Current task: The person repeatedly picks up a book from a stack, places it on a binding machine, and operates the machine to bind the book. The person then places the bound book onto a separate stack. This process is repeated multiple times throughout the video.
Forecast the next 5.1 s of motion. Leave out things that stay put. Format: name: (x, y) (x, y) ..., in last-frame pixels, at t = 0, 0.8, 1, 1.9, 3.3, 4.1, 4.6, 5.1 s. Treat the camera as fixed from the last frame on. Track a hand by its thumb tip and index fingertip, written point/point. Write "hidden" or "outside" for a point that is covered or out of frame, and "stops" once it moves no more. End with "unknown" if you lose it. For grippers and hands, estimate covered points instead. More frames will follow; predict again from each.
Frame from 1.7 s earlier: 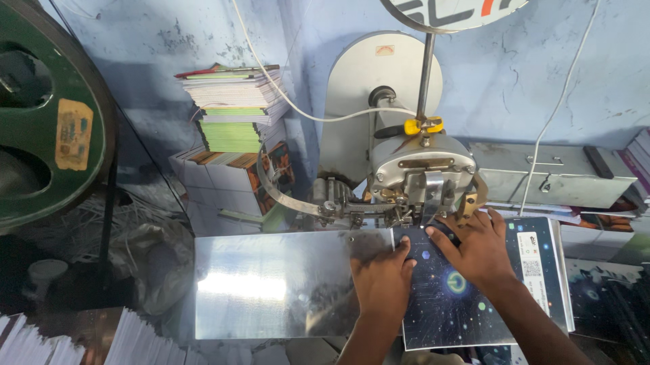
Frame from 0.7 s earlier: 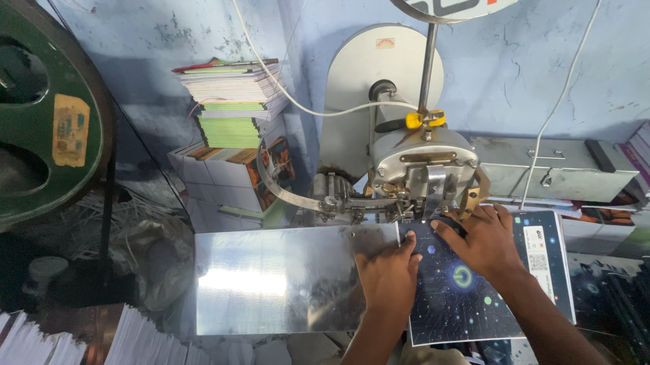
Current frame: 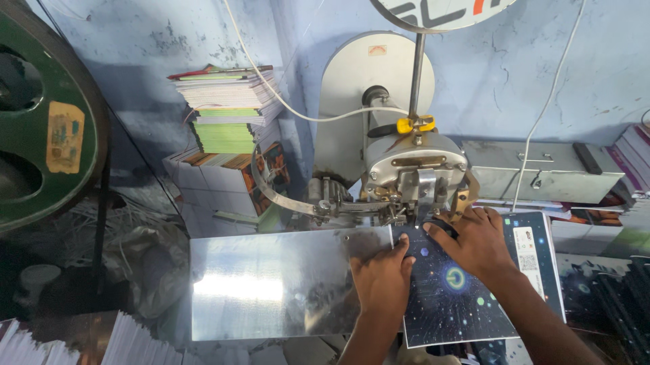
dark galaxy-and-face cover notebook: (474, 280) (484, 279) (486, 279) (525, 266) (577, 182) (560, 227) (547, 242) (541, 241)
left hand: (412, 261)/(405, 238) (417, 280)/(411, 239) (420, 281)/(413, 238) (426, 270)/(415, 238) (425, 274)/(416, 240) (426, 277)/(417, 242) (430, 275)/(418, 245) (492, 247)/(489, 269)
right hand: (430, 232)/(440, 217) (498, 258)/(477, 213) (509, 258)/(492, 212) (555, 229)/(551, 213) outside (566, 278)/(541, 241) (517, 281)/(510, 248) (494, 284)/(503, 252)

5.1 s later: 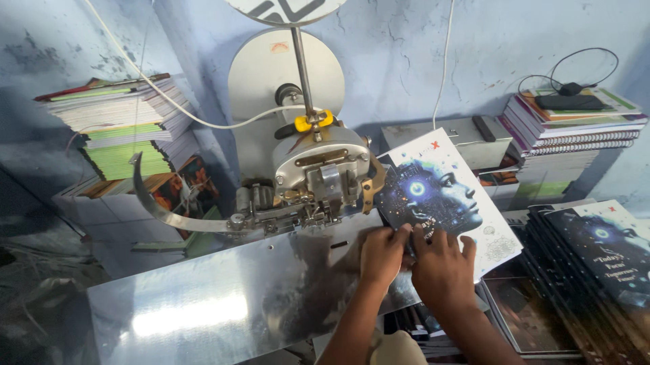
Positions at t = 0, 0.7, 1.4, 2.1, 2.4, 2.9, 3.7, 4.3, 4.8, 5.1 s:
dark galaxy-and-face cover notebook: (447, 211) (450, 212) (461, 216) (528, 215) (539, 223) (494, 272) (468, 291) (459, 301) (457, 308) (457, 302)
left hand: (408, 225)/(409, 245) (404, 227)/(408, 242) (407, 230)/(413, 246) (419, 239)/(417, 250) (419, 239)/(416, 248) (419, 240)/(416, 248) (417, 241)/(414, 246) (419, 245)/(417, 255) stops
right hand: (416, 258)/(419, 227) (463, 270)/(478, 251) (488, 276)/(479, 269) (546, 286)/(539, 278) (553, 291)/(548, 282) (503, 318)/(496, 317) (455, 324)/(454, 323) (439, 311)/(434, 312) (463, 293)/(455, 294) (479, 266)/(472, 265)

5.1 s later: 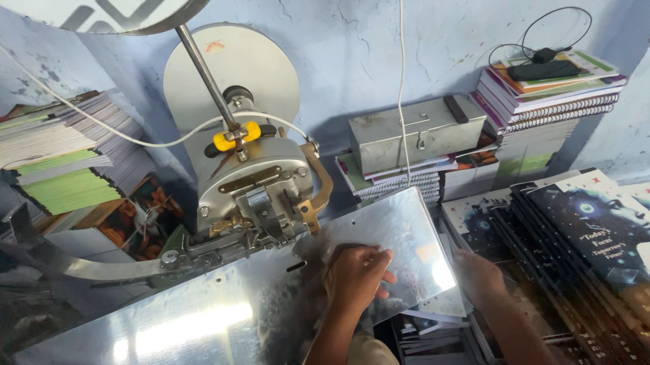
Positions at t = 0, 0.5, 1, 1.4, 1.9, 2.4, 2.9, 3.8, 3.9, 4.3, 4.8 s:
left hand: (390, 254)/(385, 257) (392, 254)/(387, 255) (390, 255)/(385, 254) (388, 256)/(389, 268) (368, 271)/(371, 255) (294, 289)/(297, 276) (225, 308)/(220, 294) (175, 332)/(144, 313) stops
right hand: (463, 259)/(457, 257) (460, 213)/(451, 207) (406, 217)/(401, 200) (361, 231)/(371, 201) (355, 226)/(373, 200) (353, 227)/(372, 200) (353, 226)/(371, 199) (357, 227)/(373, 197) (362, 228)/(369, 201) (322, 269)/(314, 244) (287, 289)/(268, 269)

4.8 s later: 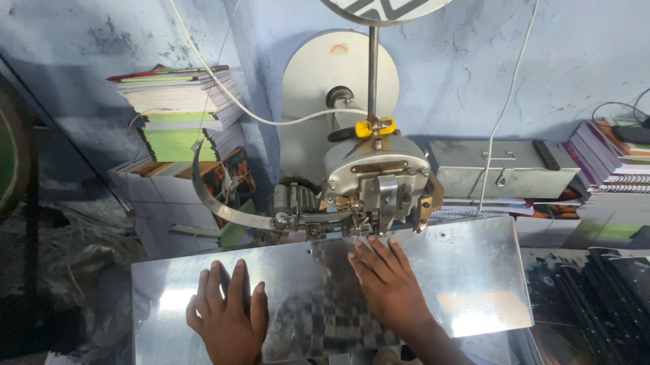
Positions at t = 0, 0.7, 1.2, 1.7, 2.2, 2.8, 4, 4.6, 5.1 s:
left hand: (260, 290)/(239, 266) (260, 289)/(239, 266) (260, 289)/(240, 266) (237, 294)/(226, 268) (227, 296)/(220, 270) (222, 296)/(207, 273) (112, 329)/(88, 303) outside outside
right hand: (364, 279)/(352, 255) (357, 279)/(351, 255) (344, 278)/(339, 250) (304, 286)/(288, 260) (261, 285)/(249, 257) (231, 276)/(234, 244) stops

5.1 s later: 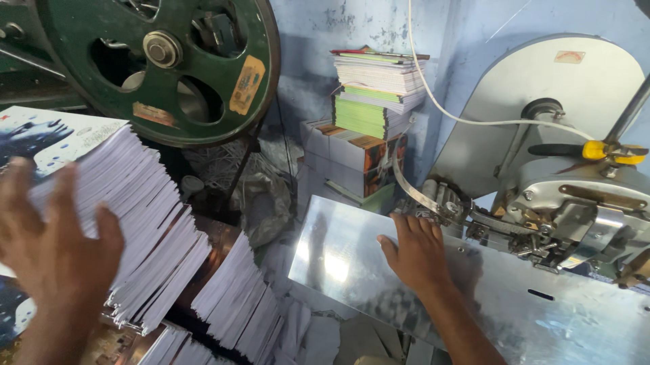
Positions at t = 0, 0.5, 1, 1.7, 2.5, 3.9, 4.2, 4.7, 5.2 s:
dark galaxy-and-face cover notebook: (43, 145) (43, 145) (36, 161) (25, 185) (39, 202) (298, 233) (352, 238) (409, 257) (446, 258)
left hand: (96, 208)/(64, 183) (46, 219)/(45, 226) (32, 219)/(24, 194) (60, 244)/(66, 222) (127, 264)/(137, 241) (279, 302)/(288, 282) (333, 317)/(329, 287) (372, 225)/(376, 186) (433, 223)/(447, 201)
right hand: (380, 239)/(394, 215) (382, 240)/(396, 215) (381, 239)/(396, 214) (364, 246)/(377, 221) (220, 206)/(191, 232) (369, 273)/(361, 260) (416, 279)/(408, 267) (474, 295)/(463, 280) (508, 292)/(497, 281)

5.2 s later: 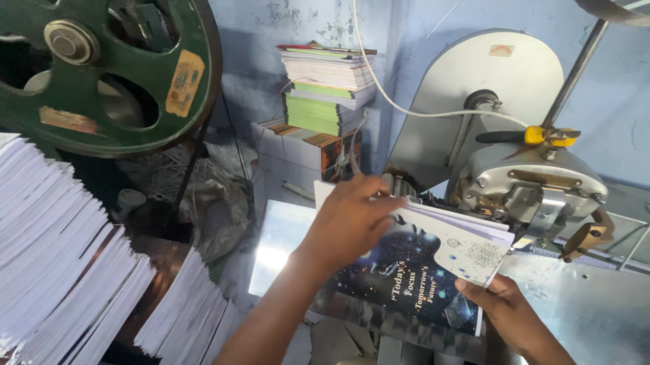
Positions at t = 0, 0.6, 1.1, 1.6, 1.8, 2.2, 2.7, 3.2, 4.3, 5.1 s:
dark galaxy-and-face cover notebook: (404, 258) (408, 267) (408, 274) (410, 269) (412, 266) (413, 269) (390, 294) (361, 296) (263, 259) (276, 260)
left hand: (389, 226)/(402, 203) (397, 235)/(405, 208) (381, 232)/(378, 218) (339, 225)/(323, 196) (337, 236)/(329, 223) (337, 283)/(341, 262) (317, 295)/(322, 277) (287, 299)/(289, 273) (111, 290)/(161, 275) (204, 239)/(210, 228)
right hand: (462, 284)/(453, 274) (465, 291)/(456, 279) (469, 291)/(457, 279) (473, 294)/(461, 279) (474, 294)/(462, 279) (477, 294)/(463, 281) (462, 301)/(470, 269) (465, 315)/(453, 262) (334, 336)/(327, 284) (334, 272)/(327, 267)

